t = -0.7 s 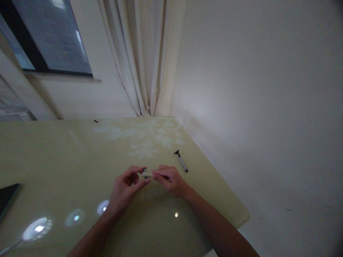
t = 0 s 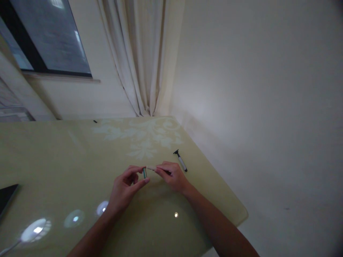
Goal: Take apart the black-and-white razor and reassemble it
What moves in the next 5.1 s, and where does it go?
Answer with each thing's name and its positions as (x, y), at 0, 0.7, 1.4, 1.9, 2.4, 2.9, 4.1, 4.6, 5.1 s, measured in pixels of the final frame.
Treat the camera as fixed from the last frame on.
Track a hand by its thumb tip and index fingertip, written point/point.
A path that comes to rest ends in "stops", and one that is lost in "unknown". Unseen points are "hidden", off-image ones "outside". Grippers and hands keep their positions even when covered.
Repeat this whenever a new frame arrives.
white toothbrush with dark bristles: (161, 171) (160, 173) (159, 176) (159, 176) (159, 174) (189, 153) (191, 159) stops
black-and-white razor handle: (182, 161) (182, 161) (182, 161) (182, 161) (182, 161) (182, 161) (169, 161) (130, 172) (130, 172)
razor blade cartridge with green strip: (145, 173) (146, 175) (144, 173) (143, 173) (147, 176) (172, 164) (115, 175) (113, 175) (115, 172)
razor blade cartridge with green strip: (176, 151) (176, 151) (176, 151) (176, 151) (176, 151) (176, 151) (162, 154) (127, 160) (128, 160)
left hand: (148, 179)/(145, 171) (148, 179)/(145, 170) (147, 178)/(144, 168) (147, 177)/(144, 168) (148, 179)/(146, 172) (171, 166)/(168, 161) (118, 175)/(116, 170) (117, 176)/(115, 169) (118, 173)/(117, 167)
right hand: (153, 172)/(152, 175) (153, 172)/(150, 174) (153, 174)/(150, 177) (153, 175)/(151, 178) (152, 173)/(150, 175) (188, 151)/(185, 155) (167, 161)/(165, 159) (128, 168)/(128, 164) (191, 158)/(188, 154)

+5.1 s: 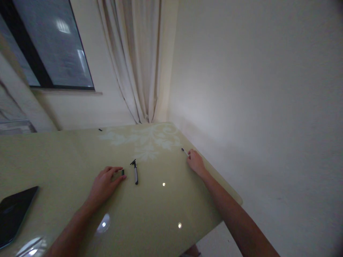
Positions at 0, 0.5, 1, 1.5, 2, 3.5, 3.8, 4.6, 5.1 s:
white toothbrush with dark bristles: (189, 157) (149, 173) (149, 165) stops
black-and-white razor handle: (136, 173) (136, 173) (130, 174) (155, 166) (152, 173) (161, 160) (150, 172) (153, 169) (153, 169)
razor blade cartridge with green strip: (123, 172) (123, 172) (123, 172) (123, 172) (123, 172) (130, 171) (143, 178) (144, 170) (143, 170)
razor blade cartridge with green strip: (133, 162) (133, 162) (128, 163) (146, 157) (142, 169) (175, 161) stops
left hand: (124, 174)/(123, 170) (123, 175)/(121, 169) (133, 179)/(128, 188) (150, 171)/(147, 176) (142, 173)/(141, 165) (133, 175)/(129, 169) (144, 183)/(142, 173) (139, 176)/(140, 182) (142, 175)/(141, 181)
right hand: (190, 158)/(187, 155) (146, 173)/(144, 166) (146, 168)/(147, 166) (151, 160)/(147, 164) (148, 169)/(149, 177) (152, 160)/(152, 165) (142, 176)/(138, 181) (144, 168)/(140, 172) (143, 169)/(140, 173)

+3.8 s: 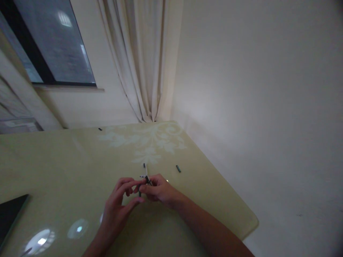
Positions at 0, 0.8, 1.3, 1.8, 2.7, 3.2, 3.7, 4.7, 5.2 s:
black-and-white razor handle: (150, 182) (153, 178) (152, 179) (147, 192) (148, 186) (148, 187) (148, 187) stops
razor blade cartridge with green strip: (140, 191) (141, 182) (140, 182) (135, 194) (132, 186) stops
left hand: (142, 196)/(140, 183) (136, 186)/(139, 192) (139, 187)/(139, 191) (141, 190)/(142, 185) (135, 192)/(135, 175) (136, 194)/(134, 177) stops
right hand: (139, 189)/(135, 193) (141, 180)/(137, 183) (140, 181)/(137, 183) (142, 190)/(134, 185) (141, 187)/(138, 189) (140, 187)/(138, 191) (140, 187)/(136, 190) (139, 190)/(135, 193) (138, 190)/(137, 196)

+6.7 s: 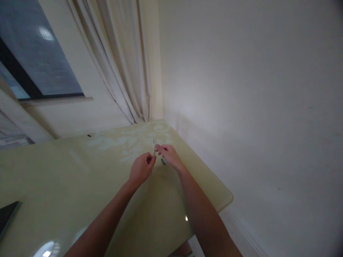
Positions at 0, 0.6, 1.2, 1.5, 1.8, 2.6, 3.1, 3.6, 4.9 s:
white toothbrush with dark bristles: (154, 155) (168, 149) (139, 169) (139, 169) (140, 168) (139, 171) (138, 172) (137, 169) (133, 172)
razor blade cartridge with green strip: (163, 161) (159, 163) (128, 177) (134, 178) (135, 179) (135, 181) (133, 182) (122, 175) (123, 175)
left hand: (154, 156)/(152, 163) (160, 165)/(158, 162) (131, 181)/(125, 175) (128, 178)/(129, 178) (131, 179)/(133, 178) (133, 184)/(133, 172) (132, 185)/(131, 174) (124, 178)/(122, 170) (124, 179)/(124, 170)
right hand: (157, 146)/(158, 154) (163, 139)/(161, 148) (130, 178)/(132, 179) (133, 177)/(136, 178) (132, 173)/(136, 175) (129, 173)/(131, 178) (127, 176)/(132, 180) (134, 165)/(137, 181) (129, 172)/(143, 181)

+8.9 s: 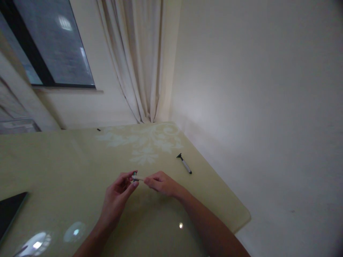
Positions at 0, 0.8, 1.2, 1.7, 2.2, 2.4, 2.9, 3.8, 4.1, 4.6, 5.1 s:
left hand: (137, 181)/(135, 171) (140, 182)/(138, 173) (139, 182)/(138, 174) (139, 182)/(138, 173) (140, 183)/(139, 174) (140, 182)/(139, 173) (140, 181)/(140, 172) (139, 179)/(138, 171) (139, 176)/(137, 169) (143, 181)/(141, 171) (145, 183)/(143, 173)

